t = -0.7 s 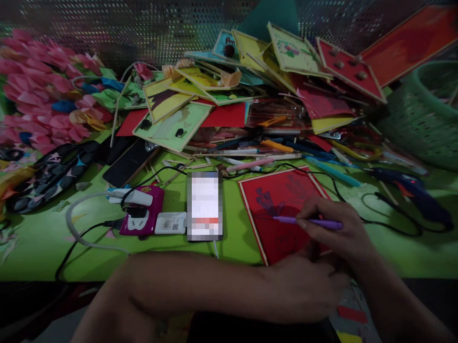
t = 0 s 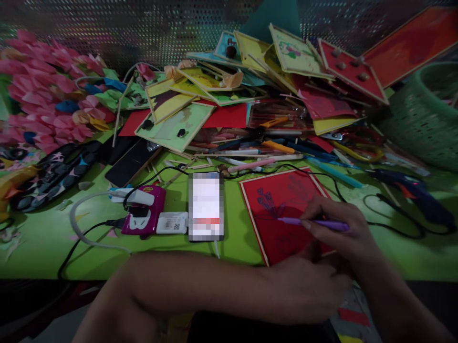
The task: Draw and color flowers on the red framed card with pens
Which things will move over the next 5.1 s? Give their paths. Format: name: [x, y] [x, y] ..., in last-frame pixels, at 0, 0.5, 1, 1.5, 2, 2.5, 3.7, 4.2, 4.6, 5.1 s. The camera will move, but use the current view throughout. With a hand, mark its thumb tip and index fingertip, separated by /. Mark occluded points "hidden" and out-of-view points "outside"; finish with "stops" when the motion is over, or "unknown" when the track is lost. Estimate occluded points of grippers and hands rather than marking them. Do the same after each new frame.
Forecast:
purple pen: [313, 223] [305, 223] [296, 223] [295, 222] [308, 223] [312, 223] [297, 223] [292, 222] [301, 223] [313, 222]
right hand: [302, 220]/[308, 229] [295, 221]/[299, 228] [287, 223]/[289, 226] [286, 221]/[289, 225] [297, 220]/[302, 227] [300, 220]/[308, 228] [287, 222]/[291, 226] [282, 222]/[286, 225] [291, 221]/[297, 227] [300, 220]/[308, 227]

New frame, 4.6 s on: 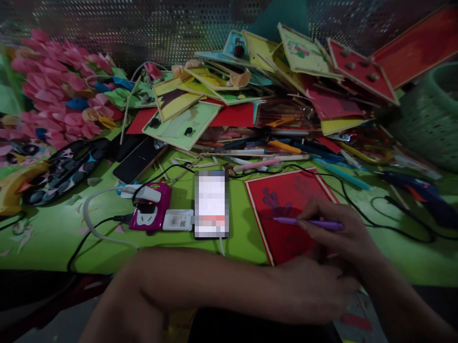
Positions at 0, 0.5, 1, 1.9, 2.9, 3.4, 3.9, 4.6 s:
purple pen: [308, 223] [319, 223] [313, 222] [304, 221] [317, 221] [309, 221] [303, 221] [317, 222]
right hand: [297, 221]/[303, 228] [306, 220]/[314, 227] [301, 219]/[307, 226] [295, 219]/[298, 225] [304, 218]/[312, 226] [299, 219]/[304, 224] [293, 220]/[296, 223] [305, 219]/[311, 227]

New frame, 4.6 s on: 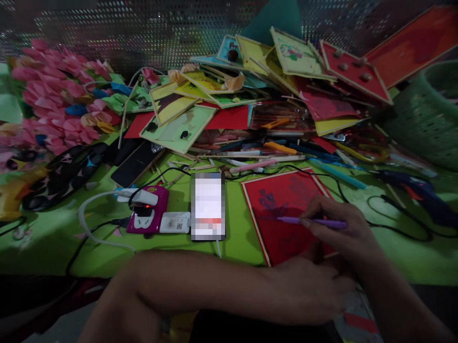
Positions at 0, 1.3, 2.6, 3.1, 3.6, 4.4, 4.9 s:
purple pen: [312, 222] [308, 223] [392, 217] [383, 214] [356, 225] [355, 213] [336, 177]
left hand: [334, 292]/[345, 285] [333, 292]/[343, 285] [335, 299]/[330, 284] outside/[340, 331] outside/[343, 320] outside/[352, 315] [367, 301]/[344, 278]
right hand: [300, 219]/[307, 227] [297, 220]/[303, 226] [381, 216]/[383, 206] [376, 216]/[373, 205] [350, 227]/[343, 216] [352, 218]/[346, 206] [324, 178]/[327, 174]

